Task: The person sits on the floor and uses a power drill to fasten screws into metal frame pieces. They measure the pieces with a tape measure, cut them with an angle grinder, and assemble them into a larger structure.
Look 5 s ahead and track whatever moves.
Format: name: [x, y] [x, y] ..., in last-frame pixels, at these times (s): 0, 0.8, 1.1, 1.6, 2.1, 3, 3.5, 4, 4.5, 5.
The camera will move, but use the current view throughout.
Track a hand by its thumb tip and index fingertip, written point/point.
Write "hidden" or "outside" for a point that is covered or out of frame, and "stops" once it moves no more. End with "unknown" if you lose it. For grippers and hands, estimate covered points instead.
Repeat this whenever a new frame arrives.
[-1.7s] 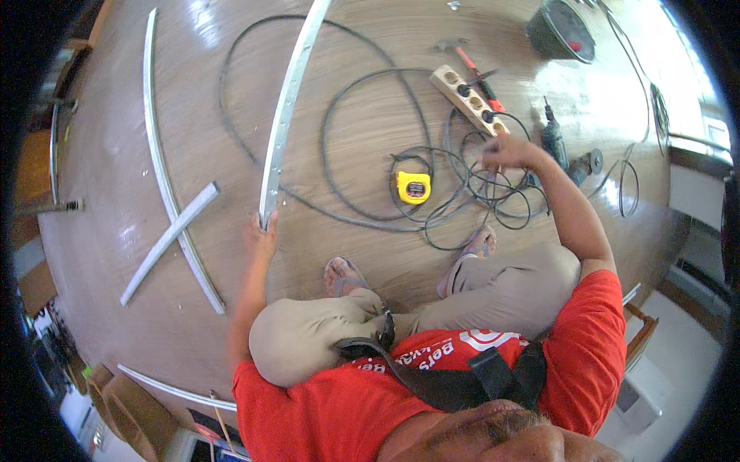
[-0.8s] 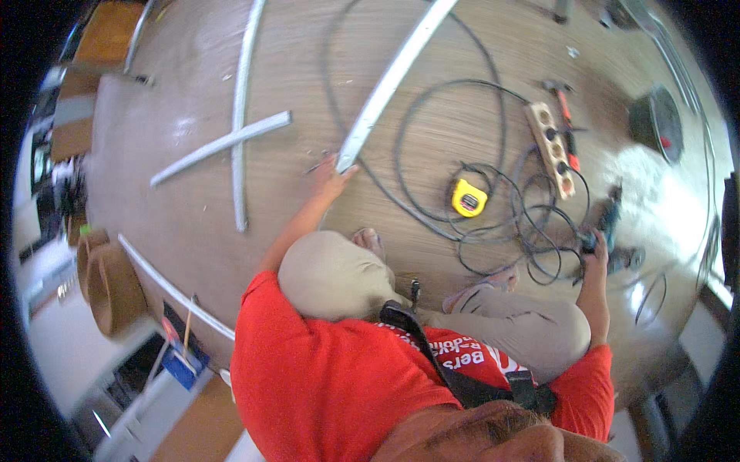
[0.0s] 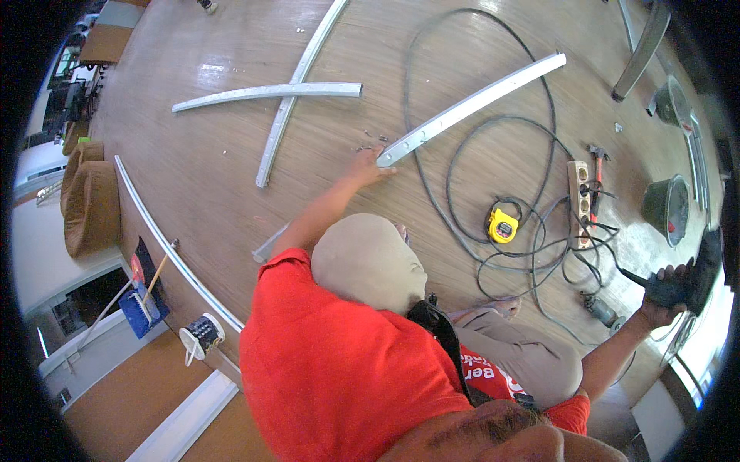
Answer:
long silver metal frame piece: [423, 134] [427, 148] [412, 155] [407, 156] [404, 155] stops
blue corded power drill: [694, 277] [591, 176] [584, 177] [544, 160] [522, 151] [519, 150] [522, 147] [515, 145] [509, 143] [511, 139]
left hand: [395, 172]/[382, 148] [356, 199]/[346, 185] [342, 213]/[329, 202] [360, 210]/[341, 206] [361, 209]/[348, 205] stops
right hand: [681, 311]/[686, 266] [590, 196]/[586, 200] [585, 194]/[580, 198] [545, 185]/[550, 183] [523, 178]/[532, 176] [523, 180]/[530, 176] [528, 174]/[529, 180] [518, 176]/[525, 175] [509, 175]/[526, 164] [513, 168]/[532, 154]

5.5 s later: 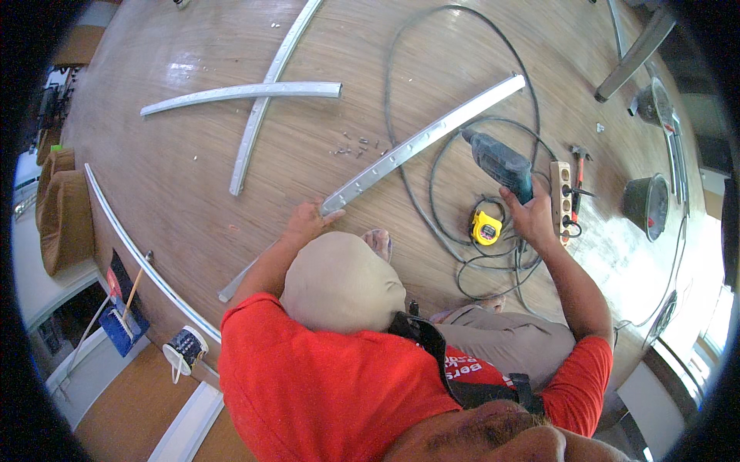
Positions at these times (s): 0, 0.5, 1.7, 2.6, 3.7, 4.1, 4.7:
long silver metal frame piece: [390, 162] [411, 143] [511, 120] [511, 120] [536, 139] [519, 133] [495, 131]
blue corded power drill: [502, 162] [518, 186] [545, 213] [507, 186] [515, 187] [515, 189] [507, 190]
left hand: [342, 214]/[327, 207] [363, 195]/[348, 188] [460, 139]/[461, 136] [348, 147]/[340, 136] [394, 189]/[382, 160] [398, 188]/[388, 167] [402, 187]/[402, 153]
right hand: [504, 188]/[515, 177] [518, 214]/[529, 198] [543, 238]/[548, 231] [504, 215]/[513, 207] [511, 213]/[520, 200] [513, 216]/[519, 210] [508, 218]/[514, 211]

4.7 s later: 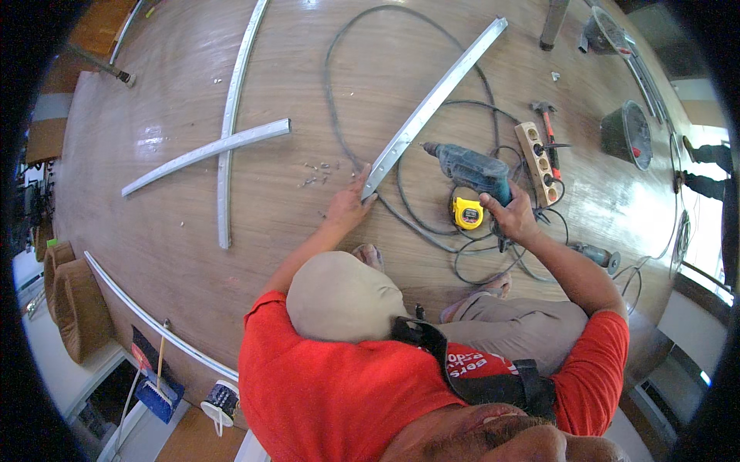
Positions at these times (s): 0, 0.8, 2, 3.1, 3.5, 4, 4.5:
long silver metal frame piece: [416, 121] [411, 123] [412, 124] [416, 122] [414, 121] [422, 108] [426, 101]
blue corded power drill: [474, 170] [469, 168] [461, 173] [464, 170] [471, 176] [482, 185] [497, 191]
left hand: [375, 198]/[366, 166] [372, 200]/[366, 165] [373, 202]/[370, 165] [372, 198]/[370, 165] [376, 196]/[366, 164] [406, 155]/[410, 142] [415, 139]/[416, 132]
right hand: [482, 197]/[488, 188] [477, 194]/[482, 185] [468, 202]/[477, 177] [471, 201]/[480, 174] [477, 204]/[486, 180] [488, 215]/[499, 194] [503, 220]/[512, 207]

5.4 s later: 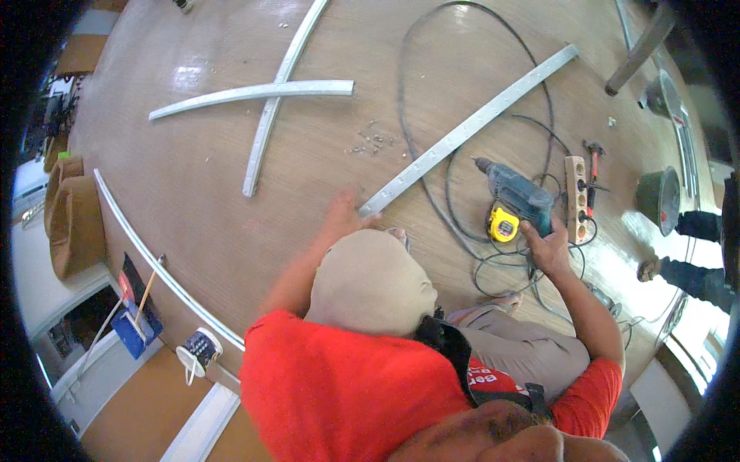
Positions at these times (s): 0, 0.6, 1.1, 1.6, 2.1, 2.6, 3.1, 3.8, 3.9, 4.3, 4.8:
long silver metal frame piece: [449, 144] [454, 134] [478, 120] [474, 123] [457, 139] [468, 133] [475, 129] [478, 125] stops
blue corded power drill: [520, 194] [528, 199] [537, 199] [533, 197] [530, 191] [522, 192] [519, 185] stops
left hand: [377, 211]/[354, 193] [366, 219]/[353, 207] [422, 174]/[412, 152] [421, 174]/[411, 149] [392, 208]/[382, 183] [402, 202]/[388, 186] [406, 194]/[397, 193] [404, 191]/[395, 193] [404, 191]/[396, 193] [405, 194]/[391, 195] [405, 193]/[388, 194]
right hand: [523, 223]/[531, 212] [528, 228]/[540, 216] [535, 228]/[542, 219] [533, 225]/[541, 217] [533, 221]/[540, 215] [526, 223]/[532, 212] [523, 215]/[530, 203] [523, 211]/[528, 203] [524, 210]/[529, 202] [522, 212]/[531, 194] [521, 209]/[531, 191]

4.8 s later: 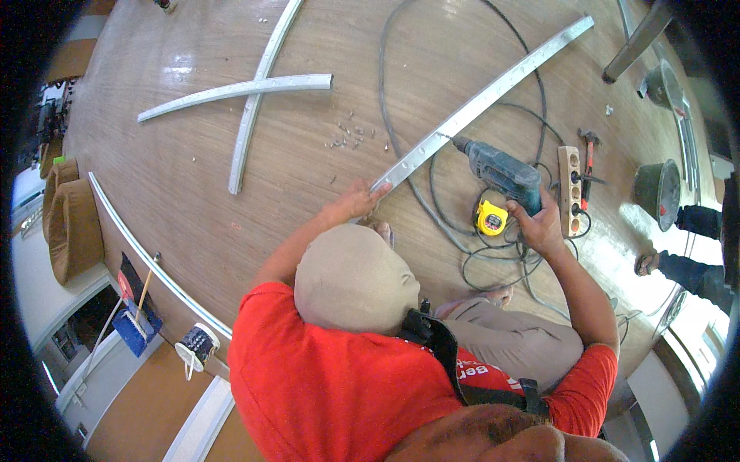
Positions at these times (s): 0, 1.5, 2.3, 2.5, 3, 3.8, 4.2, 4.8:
long silver metal frame piece: [462, 118] [459, 126] [435, 136] [435, 136] [451, 128] [493, 116] [476, 139] [466, 129]
blue corded power drill: [505, 174] [514, 181] [504, 194] [502, 191] [503, 190] [520, 191] [505, 198] [498, 202]
left hand: [389, 185]/[374, 186] [393, 186]/[374, 200] [430, 160]/[429, 150] [387, 139]/[378, 136] [363, 213]/[351, 193] [420, 180]/[409, 151] [410, 204]/[418, 178] [416, 189]/[419, 175]
right hand: [508, 203]/[519, 184] [520, 210]/[528, 195] [513, 228]/[518, 211] [511, 225]/[518, 206] [510, 225]/[516, 205] [523, 225]/[529, 210] [513, 232]/[520, 211] [505, 234]/[511, 212]

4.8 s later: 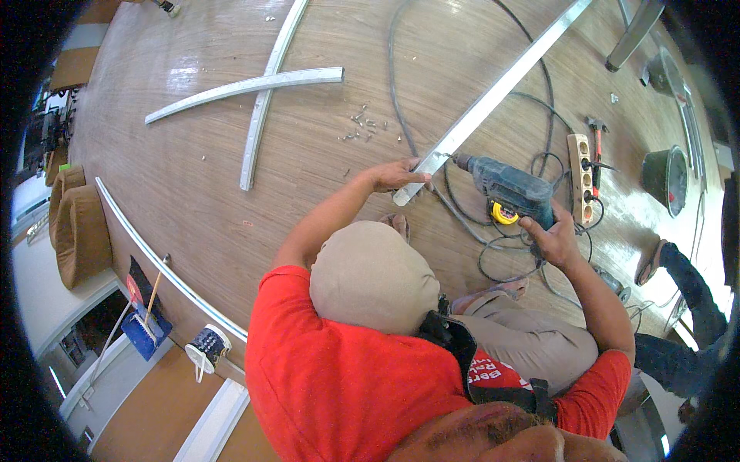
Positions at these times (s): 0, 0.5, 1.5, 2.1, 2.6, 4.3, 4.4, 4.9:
left hand: [430, 180]/[431, 167] [429, 179]/[426, 165] [433, 179]/[423, 162] [434, 180]/[418, 161] [432, 179]/[416, 158] [421, 134]/[413, 131] [413, 130]/[404, 128] [412, 192]/[390, 171]

